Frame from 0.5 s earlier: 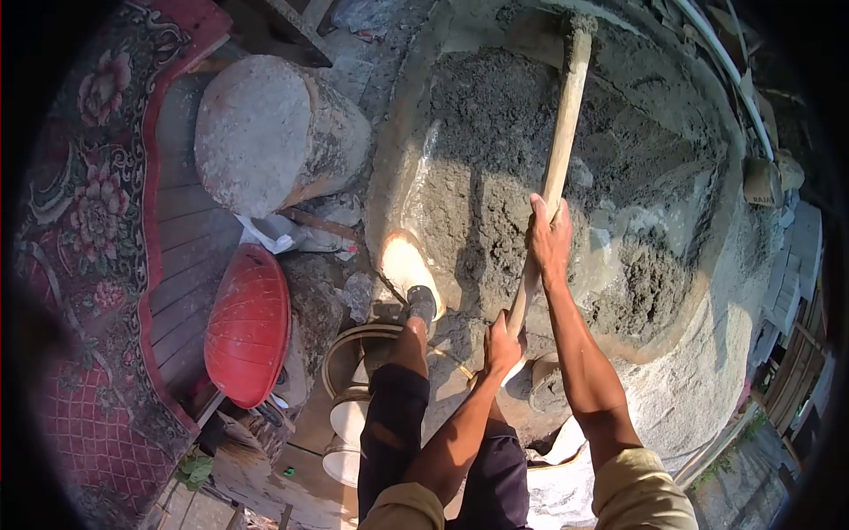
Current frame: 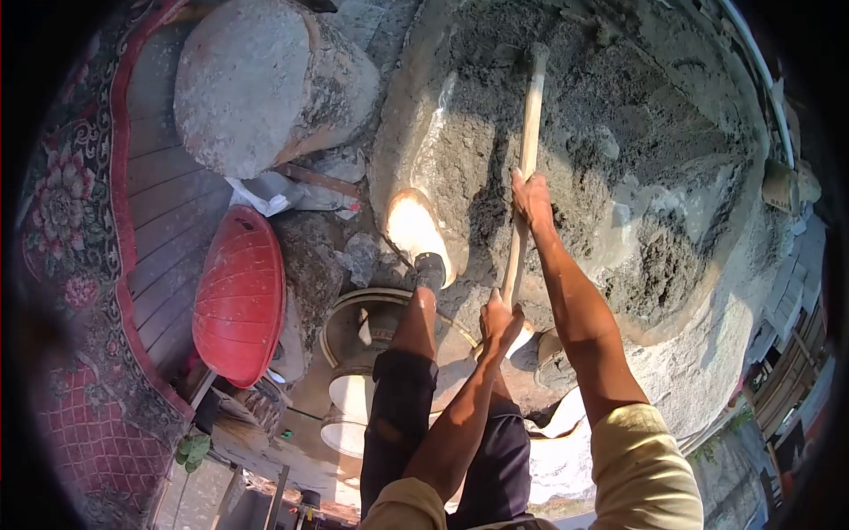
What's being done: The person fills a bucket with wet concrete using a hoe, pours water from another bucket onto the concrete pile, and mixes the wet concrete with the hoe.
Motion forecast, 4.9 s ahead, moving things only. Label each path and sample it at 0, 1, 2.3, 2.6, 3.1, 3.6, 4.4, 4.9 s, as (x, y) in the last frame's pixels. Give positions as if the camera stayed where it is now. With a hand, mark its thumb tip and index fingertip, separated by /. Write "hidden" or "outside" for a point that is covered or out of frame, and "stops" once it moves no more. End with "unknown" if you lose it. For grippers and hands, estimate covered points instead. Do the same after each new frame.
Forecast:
hoe with a long wooden handle: (525, 179) (546, 258) (603, 291) (529, 294) (521, 305) (579, 307) (491, 334) (555, 284)
left hand: (516, 305)/(500, 294) (466, 384)/(455, 351) (576, 313)/(570, 302) (404, 343)/(411, 322) (406, 425)/(408, 403) (472, 354)/(477, 328) (298, 425)/(302, 399) (533, 398)/(516, 378)
right hand: (514, 172)/(525, 183) (533, 243)/(527, 251) (619, 265)/(618, 264) (531, 269)/(527, 269) (498, 288)/(496, 293) (576, 286)/(573, 288) (467, 325)/(463, 332) (538, 256)/(538, 260)

